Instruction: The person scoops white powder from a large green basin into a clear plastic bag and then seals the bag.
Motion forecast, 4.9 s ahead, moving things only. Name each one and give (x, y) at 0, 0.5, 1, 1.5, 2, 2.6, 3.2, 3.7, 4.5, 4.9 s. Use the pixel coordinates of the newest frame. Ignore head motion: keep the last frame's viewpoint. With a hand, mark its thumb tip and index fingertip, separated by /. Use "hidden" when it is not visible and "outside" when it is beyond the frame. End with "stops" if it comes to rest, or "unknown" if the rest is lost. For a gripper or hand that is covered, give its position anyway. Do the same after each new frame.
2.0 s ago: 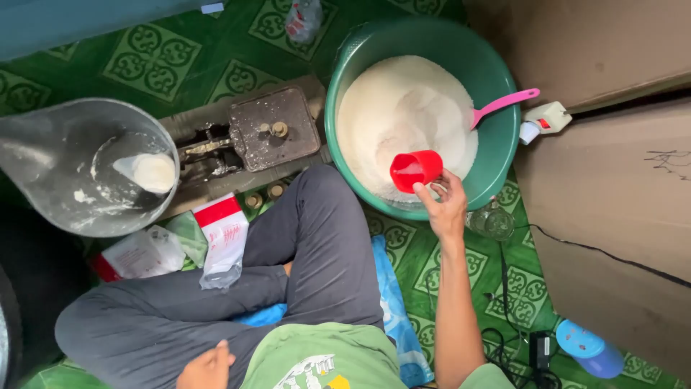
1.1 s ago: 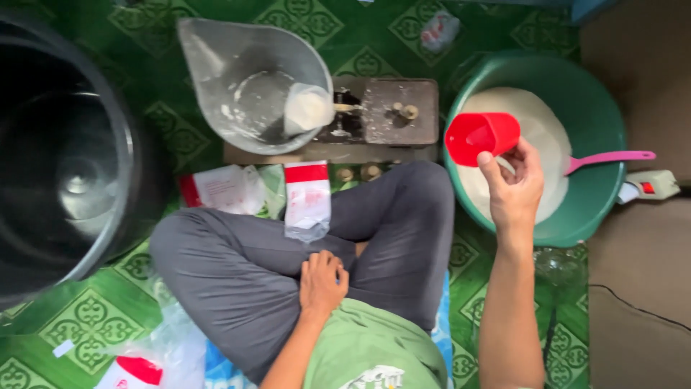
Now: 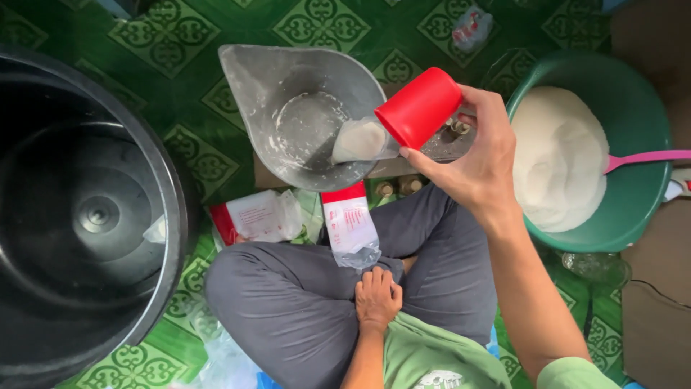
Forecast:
red plastic cup: (419, 108) (411, 109) (409, 112) (416, 109) (461, 109) (432, 111) (404, 112) (430, 109) (469, 114) (421, 110)
right hand: (408, 150)/(453, 90) (400, 150)/(446, 90) (401, 152)/(445, 92) (405, 147)/(451, 94) (458, 142)/(493, 98) (423, 151)/(467, 98) (395, 150)/(437, 96) (427, 144)/(464, 97) (466, 149)/(503, 105) (413, 150)/(454, 98)

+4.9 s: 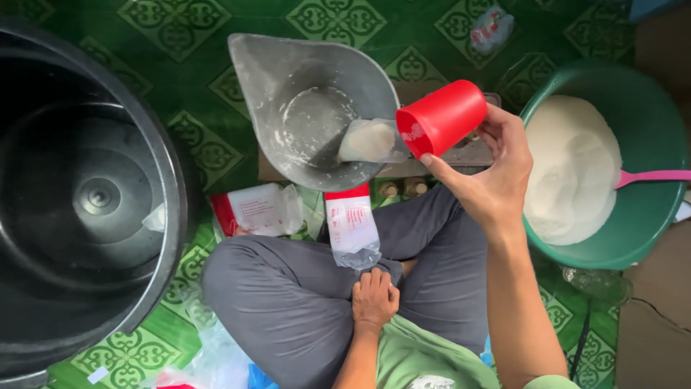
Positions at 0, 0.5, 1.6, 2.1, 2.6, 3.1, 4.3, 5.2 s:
red plastic cup: (442, 119) (425, 118) (507, 128) (455, 118) (427, 116) (445, 116) (471, 121) (430, 116)
right hand: (429, 160)/(478, 110) (411, 158)/(461, 107) (498, 164)/(542, 121) (440, 158)/(490, 109) (414, 156)/(465, 105) (435, 155)/(479, 106) (458, 160)/(507, 113) (418, 156)/(465, 106)

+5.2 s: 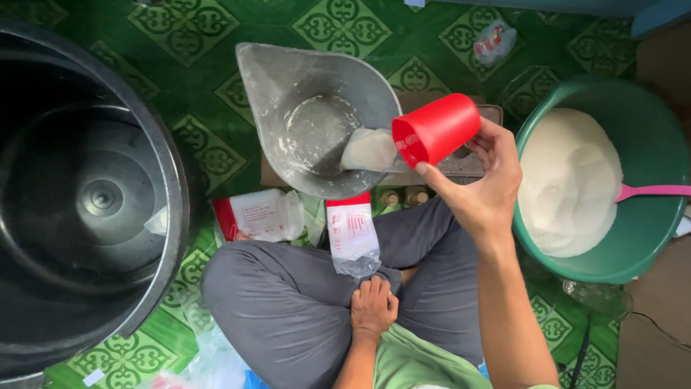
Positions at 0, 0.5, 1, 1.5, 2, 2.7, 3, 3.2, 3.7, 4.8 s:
red plastic cup: (436, 130) (513, 141) (507, 139) (438, 132) (422, 133) (454, 132) (488, 135) (519, 141) (599, 174) (620, 206)
right hand: (423, 169)/(471, 121) (507, 174)/(548, 135) (495, 174)/(540, 134) (423, 171)/(473, 124) (405, 170)/(455, 121) (453, 165)/(486, 123) (489, 168)/(521, 126) (519, 174)/(553, 136) (594, 198)/(625, 177) (598, 219)/(644, 216)

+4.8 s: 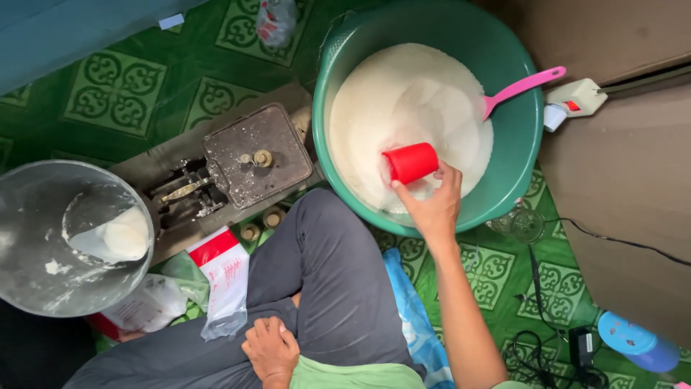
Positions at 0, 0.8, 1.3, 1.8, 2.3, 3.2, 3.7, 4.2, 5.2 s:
red plastic cup: (410, 163) (417, 164) (330, 164) (177, 202) (99, 232) (138, 213) (175, 201) (185, 198) (115, 228)
left hand: (284, 330)/(279, 328) (287, 330)/(282, 327) (286, 329)/(280, 326) (277, 335)/(269, 329) (269, 341)/(260, 336) stops
right hand: (397, 186)/(437, 162) (418, 187)/(443, 161) (319, 207)/(335, 158) (135, 267)/(140, 205) (49, 310)/(22, 256) (90, 282)/(91, 226) (133, 264)/(144, 208) (144, 259)/(155, 205) (65, 302)/(55, 248)

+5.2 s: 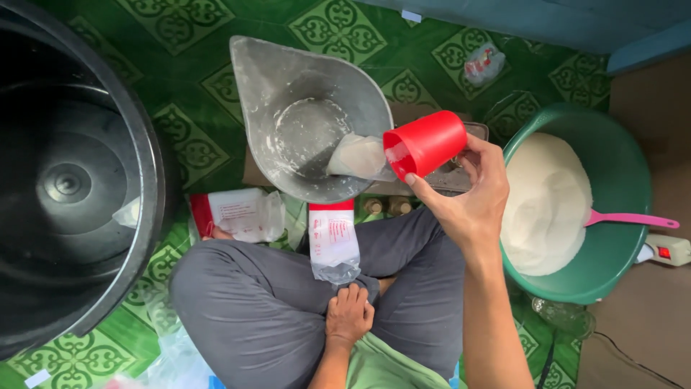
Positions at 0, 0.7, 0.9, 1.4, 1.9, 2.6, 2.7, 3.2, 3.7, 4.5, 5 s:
red plastic cup: (425, 145) (439, 143) (449, 146) (495, 155) (548, 202) (563, 224) (565, 226) (546, 222) stops
left hand: (365, 302)/(361, 294) (365, 301)/(362, 293) (366, 301)/(362, 291) (369, 299)/(365, 291) (376, 301)/(372, 294) (377, 303)/(374, 297) (378, 302)/(375, 297) (382, 305)/(379, 301) (394, 314)/(395, 313) (412, 189)/(415, 165) (394, 173)/(386, 179)
right hand: (413, 179)/(460, 139) (439, 175)/(472, 139) (450, 178)/(483, 141) (500, 184)/(532, 153) (559, 222)/(580, 207) (552, 245)/(607, 232) (566, 244)/(606, 233) (523, 261)/(531, 254) (440, 232)/(454, 220) (419, 227)/(429, 222) (417, 226)/(425, 221)

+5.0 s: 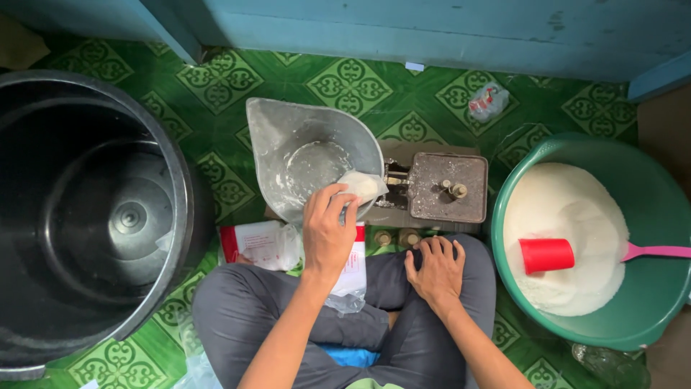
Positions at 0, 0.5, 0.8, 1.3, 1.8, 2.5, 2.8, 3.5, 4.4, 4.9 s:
clear plastic bag of white powder: (362, 188) (359, 188) (357, 184) (325, 195) (291, 308) (213, 387) (194, 380) (188, 364) (156, 248) (201, 255)
left hand: (362, 197)/(355, 202) (356, 198)/(351, 201) (348, 195)/(348, 199) (299, 244)/(294, 253) outside outside outside outside (72, 304)/(75, 300) (146, 282)/(149, 280)
right hand: (409, 252)/(418, 247) (408, 252)/(417, 249) (407, 253)/(417, 250) (406, 261)/(414, 258) (398, 274)/(404, 266) outside outside outside (226, 366)/(216, 365) (224, 358)/(213, 358)

